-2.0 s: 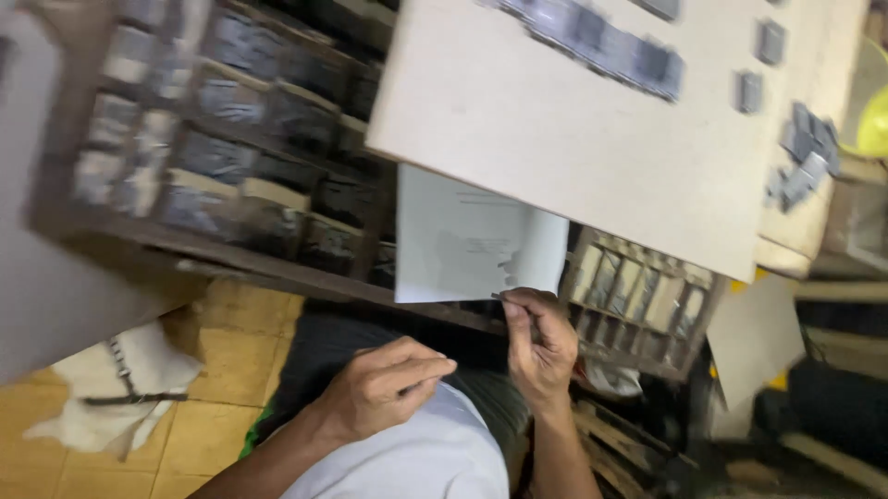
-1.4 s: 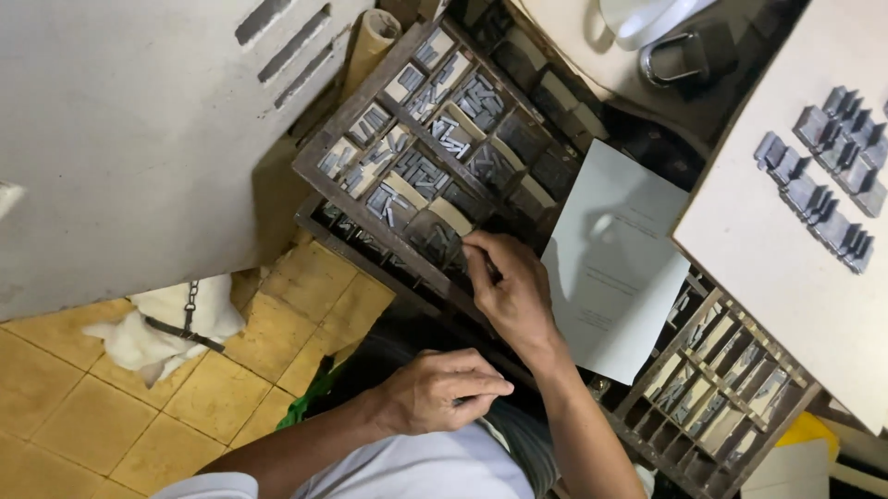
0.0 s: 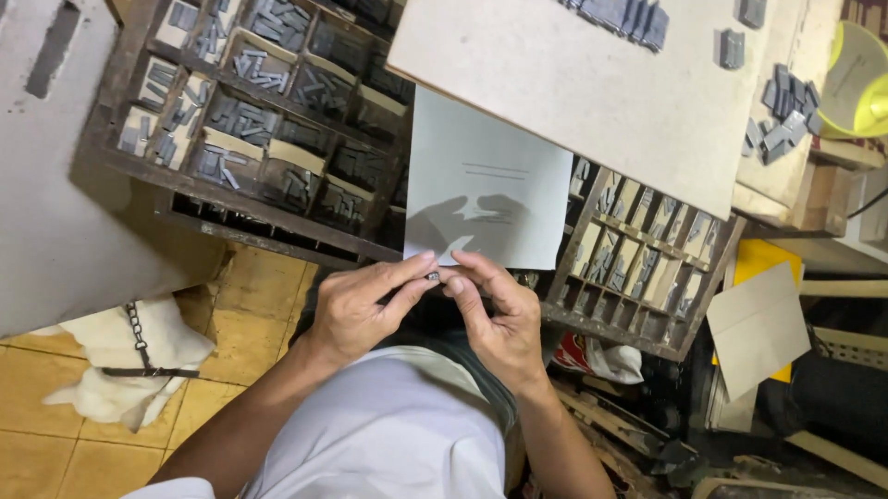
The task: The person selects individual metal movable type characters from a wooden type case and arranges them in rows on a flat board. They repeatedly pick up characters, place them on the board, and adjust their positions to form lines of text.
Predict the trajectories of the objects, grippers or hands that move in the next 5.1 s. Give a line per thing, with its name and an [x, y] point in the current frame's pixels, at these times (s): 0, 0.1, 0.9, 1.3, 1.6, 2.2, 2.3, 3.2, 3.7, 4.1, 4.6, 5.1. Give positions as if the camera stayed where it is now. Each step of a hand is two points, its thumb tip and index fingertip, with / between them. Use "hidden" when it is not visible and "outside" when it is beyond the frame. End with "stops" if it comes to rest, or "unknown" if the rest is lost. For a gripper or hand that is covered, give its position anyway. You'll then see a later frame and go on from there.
small bunch of metal type characters: [433, 276] [435, 279] [435, 289] [402, 362] [395, 366] [383, 370] [383, 370] [385, 300] [386, 257] [476, 291] [489, 311] [484, 308]
left hand: [426, 277]/[433, 257] [429, 278]/[435, 257] [427, 298]/[438, 292] [434, 355]/[448, 341] [426, 356]/[439, 347] [415, 361]/[425, 349] [413, 361]/[423, 348] [393, 349]/[404, 340] [391, 264]/[389, 246] [472, 290]/[481, 272] [498, 312]/[505, 287] [488, 307]/[497, 282]
right hand: [448, 279]/[448, 251] [452, 281]/[452, 252] [455, 278]/[451, 256] [392, 231]/[369, 218] [361, 206]/[331, 202] [354, 217]/[342, 197] [377, 209]/[349, 190] [383, 205]/[369, 213] [454, 240]/[455, 223] [504, 287]/[502, 271] [500, 303]/[484, 303] [490, 303]/[474, 301]

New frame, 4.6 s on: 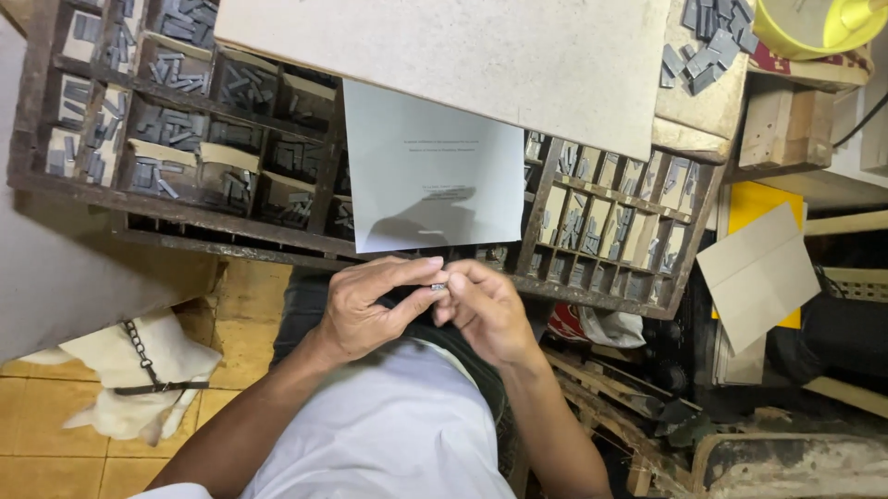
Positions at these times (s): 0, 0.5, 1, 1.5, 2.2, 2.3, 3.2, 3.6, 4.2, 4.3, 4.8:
small bunch of metal type characters: [437, 286] [437, 283] [438, 285] [437, 309] [442, 312] [441, 311] [447, 317] [489, 194] outside outside outside
left hand: [440, 285]/[440, 258] [434, 281]/[437, 255] [434, 288]/[442, 260] [432, 312]/[441, 287] [439, 308]/[446, 287] [440, 308]/[446, 289] [442, 311]/[450, 293] [451, 312]/[470, 287] [326, 193]/[319, 157] stops
right hand: [454, 277]/[440, 279] [448, 278]/[433, 279] [452, 285]/[436, 283] [438, 311]/[437, 302] [444, 310]/[443, 306] [444, 310]/[443, 306] [448, 315]/[445, 310] [467, 306]/[464, 307] outside outside outside

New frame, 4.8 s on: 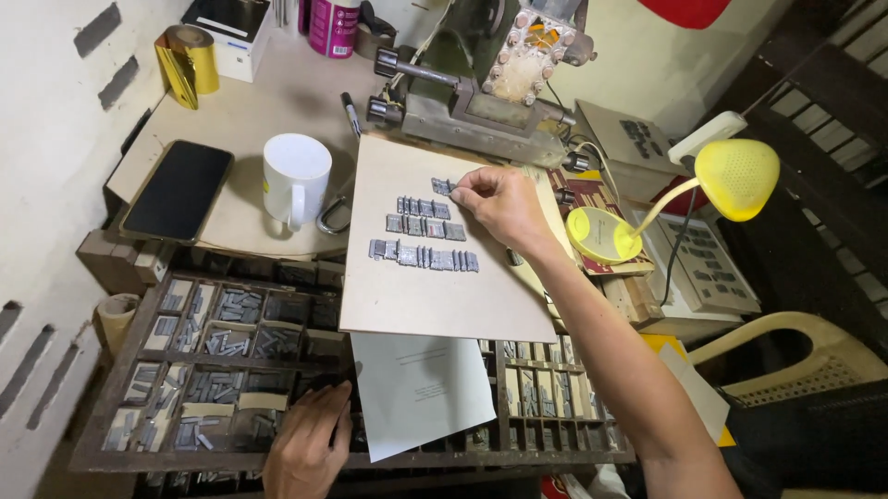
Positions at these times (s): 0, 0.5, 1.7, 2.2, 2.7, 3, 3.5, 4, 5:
flat gray metal spacer: hidden hidden [546, 228] [456, 186] stops
left hand: [344, 411]/[347, 388] [341, 412]/[349, 389] [348, 412]/[353, 387] [348, 415]/[352, 390] [343, 411]/[349, 391] [341, 401]/[354, 393] [370, 462]/[371, 448] [406, 454]/[389, 413] [382, 462]/[372, 443]
right hand: [452, 191]/[453, 199] [449, 195]/[442, 190] [549, 227]/[540, 226] [460, 181]/[456, 189] [464, 173]/[455, 187] [542, 237]/[526, 236] [536, 391]/[530, 390] [524, 396]/[520, 396] [522, 403]/[521, 399]

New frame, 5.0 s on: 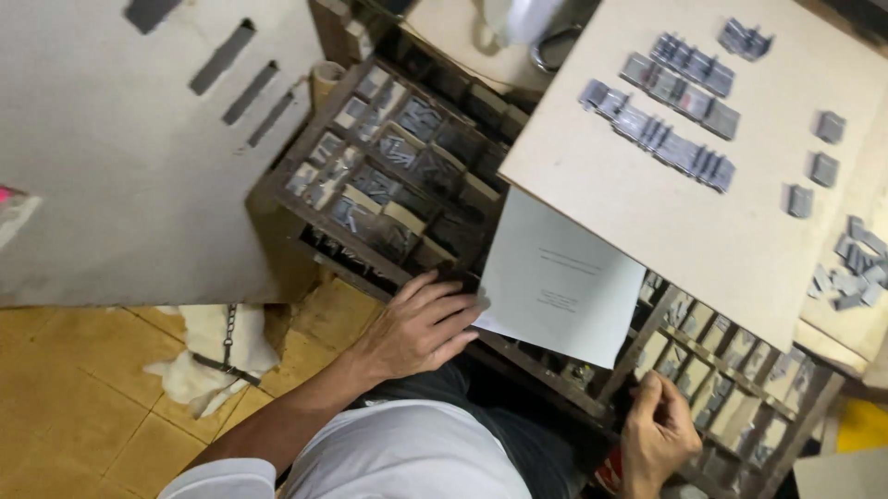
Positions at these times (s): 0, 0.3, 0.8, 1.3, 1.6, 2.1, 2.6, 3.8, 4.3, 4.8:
printed white paper sheet: [559, 272] [559, 272] [559, 272] [559, 272] [575, 283] [420, 188] [482, 225] [541, 283] stops
small bunch of metal type characters: hidden hidden hidden hidden hidden hidden hidden [560, 349] [618, 382] [617, 388]
left hand: [477, 333]/[478, 311] [421, 309]/[420, 301] [308, 200]/[322, 185] [520, 301]/[528, 230] [518, 275]/[534, 214] [347, 204]/[353, 178] [418, 252]/[418, 216] [553, 350]/[567, 343] [607, 379]/[634, 380] [603, 391]/[619, 377]
right hand: [656, 377]/[656, 372] [656, 376]/[656, 371] [660, 379]/[658, 375] [655, 374]/[650, 370] [652, 373]/[646, 369] [589, 313]/[589, 292] [590, 279]/[578, 277] [646, 380]/[655, 369] [673, 405]/[680, 393] [625, 404]/[619, 390]

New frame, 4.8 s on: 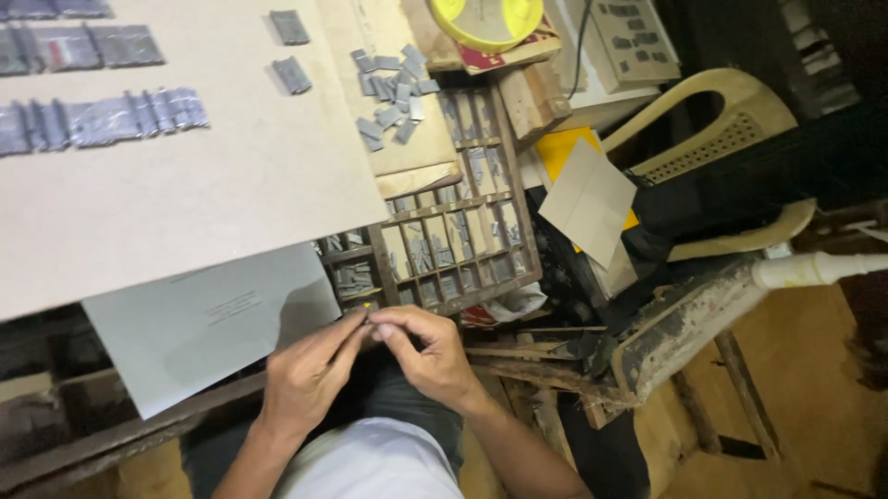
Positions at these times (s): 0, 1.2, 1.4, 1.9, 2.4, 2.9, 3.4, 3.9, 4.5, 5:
small bunch of metal type characters: [369, 319] hidden hidden hidden [430, 309] [423, 312] [401, 314] [358, 314] [346, 314] [354, 324]
left hand: [364, 332]/[360, 313] [342, 327]/[356, 310] [342, 328]/[356, 310] [388, 318]/[392, 301] [422, 317]/[429, 293] [418, 319]/[414, 291] [395, 321]/[405, 309] [356, 322]/[359, 310] [348, 315]/[338, 288] [350, 324]/[359, 310]
right hand: [384, 324]/[373, 318] [463, 182]/[466, 174] [466, 175]/[467, 180] [486, 261]/[485, 251] [461, 300]/[463, 291] [441, 312]/[431, 301] [444, 310]/[438, 289] [451, 277]/[446, 267] [452, 274]/[447, 264] [455, 270]/[451, 262]

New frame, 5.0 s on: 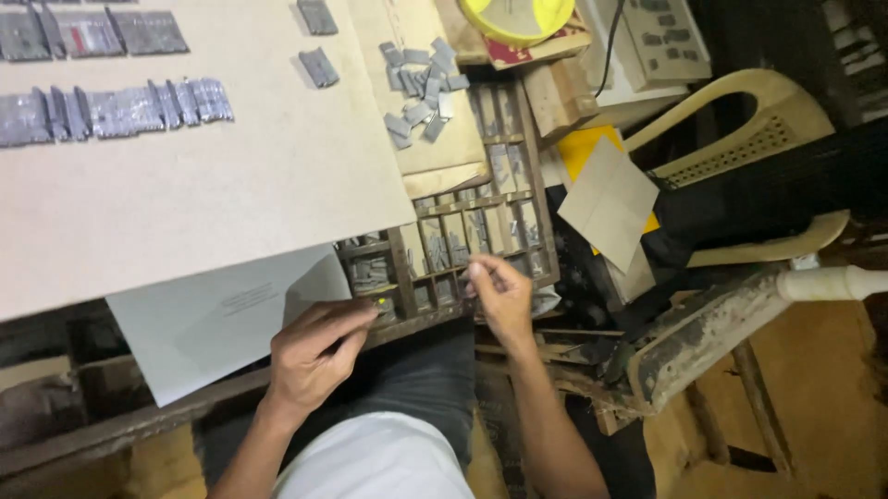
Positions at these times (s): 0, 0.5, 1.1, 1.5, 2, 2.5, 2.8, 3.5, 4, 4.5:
small bunch of metal type characters: [372, 317] [369, 311] [416, 309] [394, 307] [397, 311] [383, 306] [378, 303] [380, 309] [375, 303] [373, 303]
left hand: [367, 317]/[377, 303] [367, 312]/[375, 302] [405, 323]/[415, 299] [396, 312]/[395, 289] [394, 314]/[396, 290] [376, 323]/[383, 304] [377, 314]/[380, 299] [374, 311]/[383, 301] [375, 309]/[372, 293] [374, 304]/[372, 289]
right hand: [473, 265]/[470, 256] [424, 259]/[419, 251] [423, 314]/[420, 305] [439, 299]/[428, 284] [410, 315]/[401, 308] [477, 259]/[468, 247] [533, 228]/[527, 217] [501, 236]/[493, 220] [516, 236]/[508, 223] [494, 242]/[487, 232]

